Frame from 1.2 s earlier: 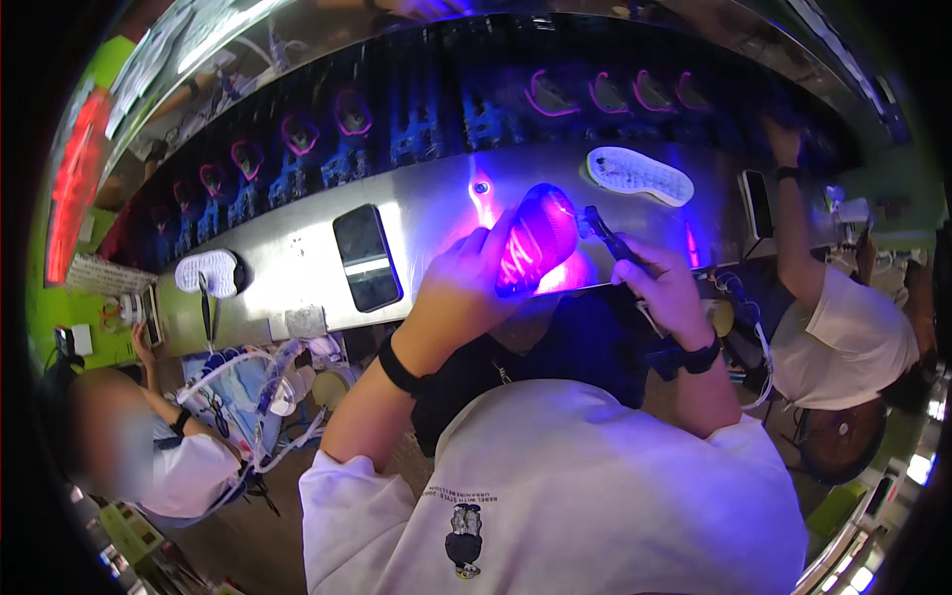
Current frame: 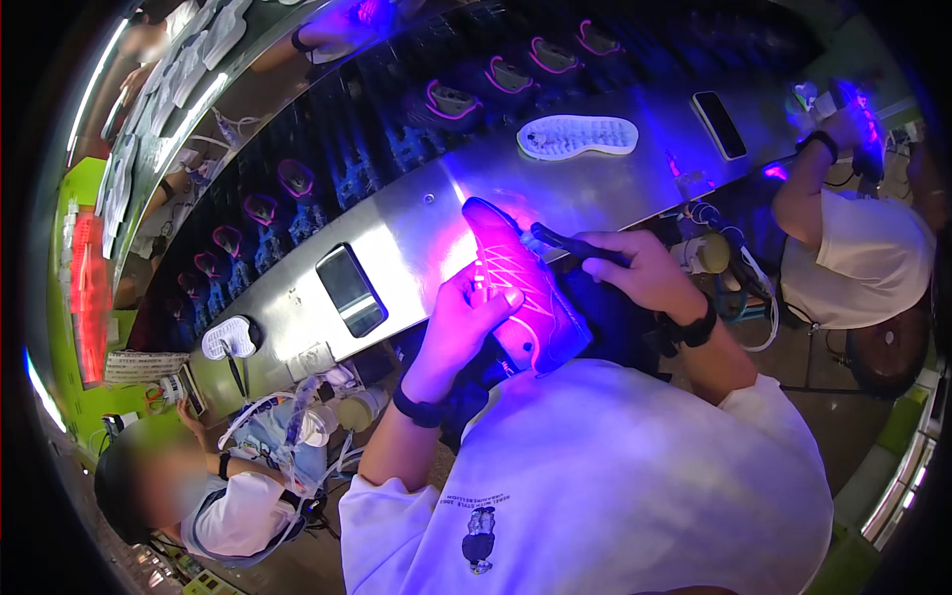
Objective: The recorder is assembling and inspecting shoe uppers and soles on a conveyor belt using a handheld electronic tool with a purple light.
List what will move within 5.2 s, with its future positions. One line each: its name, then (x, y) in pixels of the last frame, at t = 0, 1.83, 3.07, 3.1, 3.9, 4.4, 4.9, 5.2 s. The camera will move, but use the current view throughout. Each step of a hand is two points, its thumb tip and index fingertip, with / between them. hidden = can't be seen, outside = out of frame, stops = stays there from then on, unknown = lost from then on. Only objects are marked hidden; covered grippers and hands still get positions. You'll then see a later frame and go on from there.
black handheld brush tool: (574, 245) (557, 239) (636, 186) (643, 183) (617, 171) (609, 172) (608, 194) (575, 217)
dark shoe upper with pink trim: (524, 290) (457, 291) (322, 172) (321, 167) (313, 169) stops
dark shoe upper with pink trim: (507, 74) (507, 74) (507, 74) (507, 74) (507, 74) (507, 74) (461, 169) (486, 260)
left hand: (516, 291)/(513, 263) (450, 283)/(502, 280) (356, 144)/(332, 146) (345, 144)/(324, 146) (403, 108)/(389, 118) (454, 71)/(435, 74) (441, 175)/(420, 162) (522, 276)/(477, 230)
right hand: (589, 273)/(575, 246) (577, 254)/(555, 224) (631, 222)/(624, 205) (637, 217)/(631, 198) (614, 194)/(609, 176) (606, 196)/(603, 176) (610, 214)/(609, 189) (581, 235)/(569, 207)

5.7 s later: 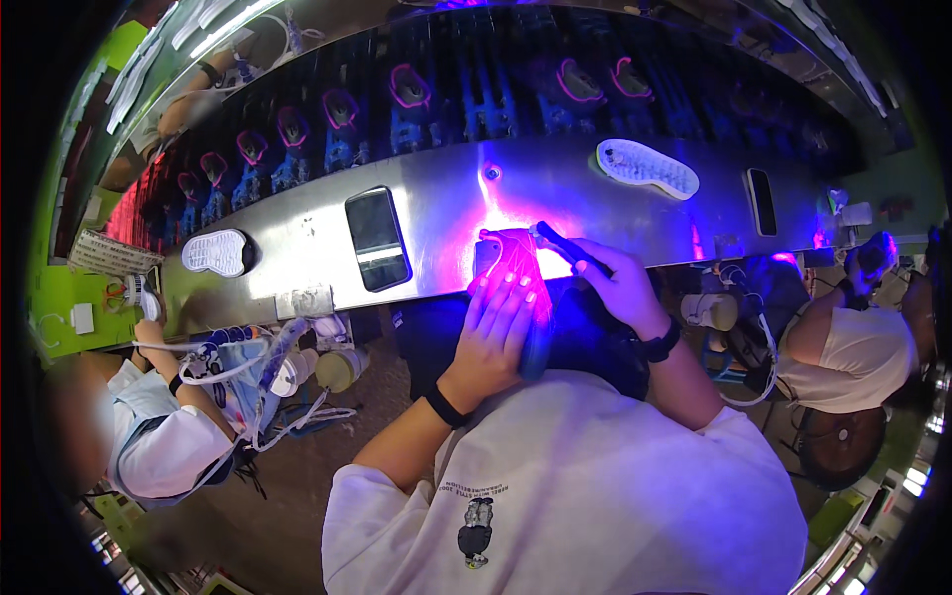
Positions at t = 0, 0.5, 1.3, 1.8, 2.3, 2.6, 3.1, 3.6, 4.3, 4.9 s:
black handheld brush tool: (570, 250) (587, 286) (611, 305) (643, 308) (653, 243) (617, 237) (643, 231) (632, 272) (640, 294) (659, 250)
dark shoe upper with pink trim: (515, 290) (513, 287) (550, 280) (586, 258) (579, 210) (554, 201) (595, 262) (604, 276) (547, 263) (576, 261)
left hand: (537, 340)/(528, 295) (524, 336)/(537, 297) (567, 315)/(561, 255) (600, 277)/(585, 215) (602, 248)/(573, 169) (528, 255)/(530, 168) (598, 316)/(587, 237) (599, 283)/(582, 259) (535, 253)/(532, 241) (533, 236)/(562, 251)
right hand: (578, 266)/(573, 242) (594, 302)/(581, 278) (616, 324)/(604, 293) (640, 334)/(636, 301) (660, 267)/(659, 231) (616, 260)/(608, 231) (649, 255)/(642, 219) (635, 294)/(630, 263) (652, 315)/(639, 282) (671, 269)/(663, 233)

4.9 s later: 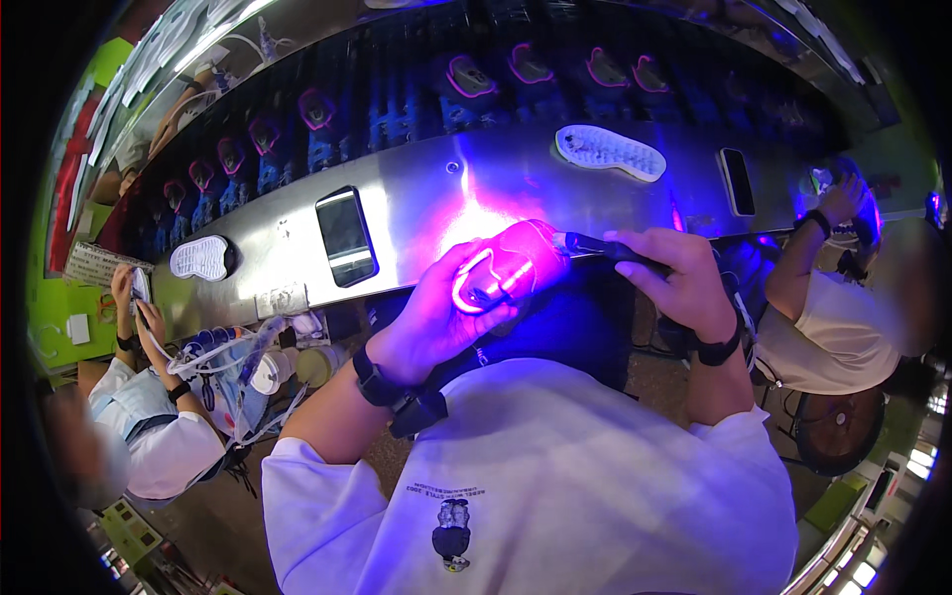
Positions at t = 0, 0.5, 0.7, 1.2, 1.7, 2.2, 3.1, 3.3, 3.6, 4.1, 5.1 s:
black handheld brush tool: (607, 250) (605, 249) (607, 236) (588, 252) (596, 228) (599, 241) (623, 204) (625, 213) (647, 217) (629, 223) (565, 268)
dark shoe upper with pink trim: (510, 268) (520, 262) (516, 268) (487, 277) (529, 271) (422, 139) hidden hidden hidden (333, 109) (333, 109)
dark shoe upper with pink trim: (530, 64) (530, 64) (530, 64) (530, 64) (530, 64) (530, 64) (530, 64) (530, 64) (530, 64) (504, 141) (504, 279)
left hand: (470, 241)/(507, 251) (484, 248)/(551, 268) (475, 254)/(533, 265) (464, 262)/(534, 273) (494, 242)/(529, 230) (429, 135)/(412, 113) (439, 69)/(422, 69) (422, 61)/(408, 52) (497, 41)/(479, 30) (478, 155)/(457, 132) (517, 324)/(519, 286)
right hand: (620, 270)/(611, 232) (610, 266)/(605, 230) (617, 255)/(607, 217) (591, 270)/(578, 236) (599, 247)/(597, 219) (595, 267)/(594, 239) (617, 224)/(618, 205) (619, 232)/(618, 212) (641, 238)/(646, 211) (625, 244)/(627, 214) (567, 285)/(558, 257)

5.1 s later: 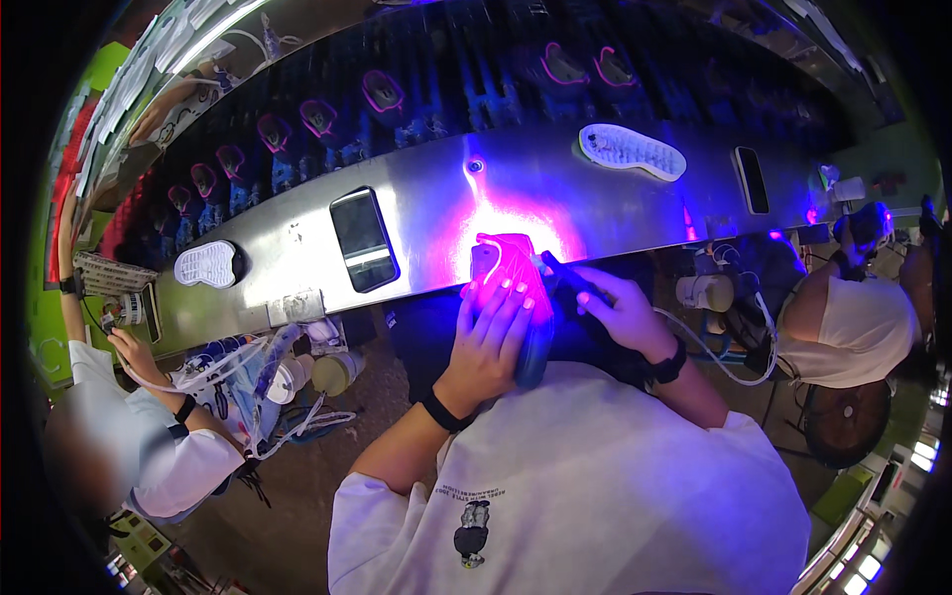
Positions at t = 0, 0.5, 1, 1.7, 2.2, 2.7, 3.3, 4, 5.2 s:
black handheld brush tool: (576, 280) (592, 299) (612, 310) (655, 268) (619, 227) (630, 221) (638, 275) (639, 285) (626, 252)
dark shoe upper with pink trim: (513, 297) (520, 292) (551, 286) (584, 232) (553, 196) (577, 253) (603, 260) (531, 260) (556, 256)
left hand: (527, 343)/(528, 301) (544, 336)/(530, 285) (577, 308)/(555, 249) (602, 262)/(571, 188) (531, 261)/(520, 184) (581, 318)/(573, 230) (589, 275)/(577, 246) (522, 244)/(519, 228) (517, 238)/(556, 236)
right hand: (579, 298)/(568, 268) (596, 315)/(579, 283) (617, 333)/(603, 297) (660, 294)/(658, 253) (617, 250)/(605, 221) (637, 244)/(621, 206) (640, 298)/(629, 265) (647, 307)/(633, 271) (621, 264)/(615, 230)

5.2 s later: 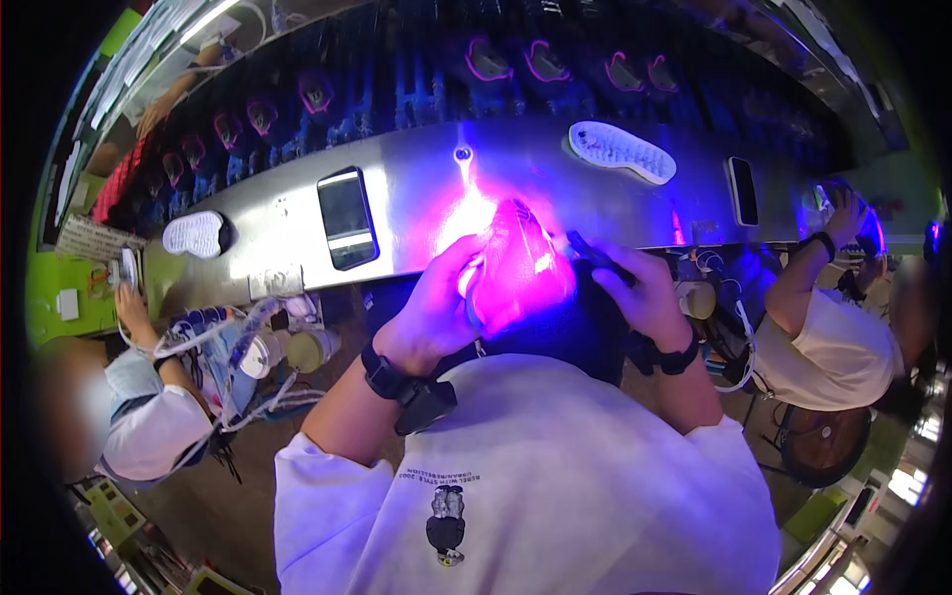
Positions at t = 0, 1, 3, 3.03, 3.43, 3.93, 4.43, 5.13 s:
black handheld brush tool: (598, 259) (612, 227) (633, 212) (632, 209) (626, 218) (547, 229) (550, 248) (578, 282)
dark shoe upper with pink trim: (516, 268) (543, 253) hidden hidden hidden hidden hidden hidden
dark shoe upper with pink trim: (546, 62) (546, 62) (546, 62) (546, 62) (503, 137) (486, 258) (482, 260) (507, 256)
left hand: (480, 244)/(524, 240) (550, 277)/(542, 207) (502, 38)/(484, 36) (499, 43)/(482, 43) (465, 136)/(453, 119) (516, 307)/(496, 256) (508, 308)/(503, 268) (533, 298)/(524, 244)
right hand: (592, 271)/(588, 236) (617, 251)/(621, 211) (627, 237)/(636, 210) (626, 235)/(636, 209) (618, 241)/(624, 209) (558, 247)/(552, 215) (553, 267)/(542, 240) (580, 300)/(570, 266)

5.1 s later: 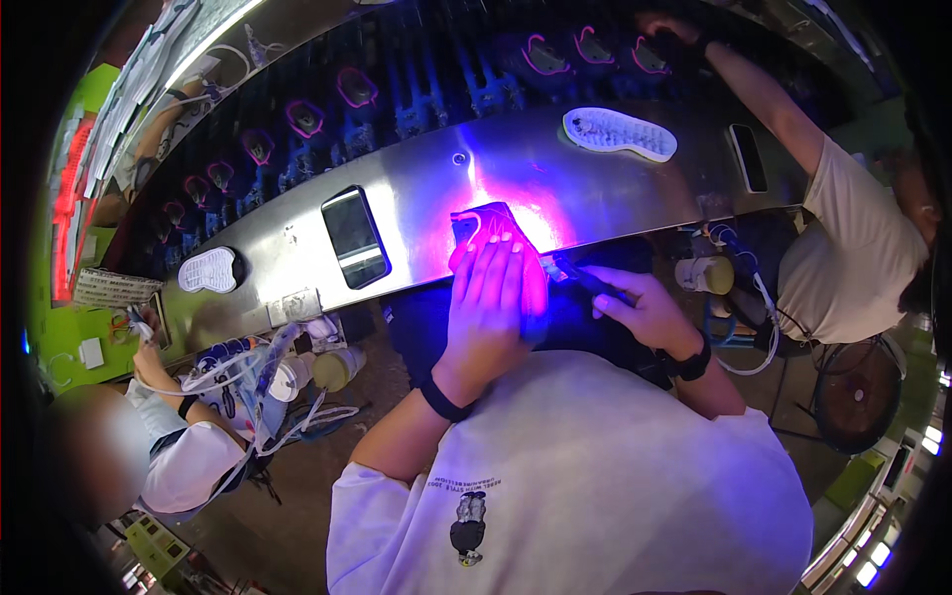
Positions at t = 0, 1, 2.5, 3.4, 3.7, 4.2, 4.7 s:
black handheld brush tool: (589, 283) (637, 238) (617, 239) (637, 272) (643, 251) (632, 210) (622, 243)
dark shoe upper with pink trim: (500, 262) (552, 204) (564, 254) (528, 230) (540, 236) stops
left hand: (542, 308)/(522, 248) (581, 227)/(553, 159) (568, 266)/(559, 241) (528, 230)/(521, 211) (522, 206)/(533, 215) (510, 219)/(559, 226) (498, 222)/(555, 228)
right hand: (594, 303)/(578, 266) (643, 264)/(639, 223) (623, 263)/(611, 226) (636, 295)/(620, 262) (648, 272)/(636, 237) (642, 227)/(629, 193) (608, 255)/(602, 225)

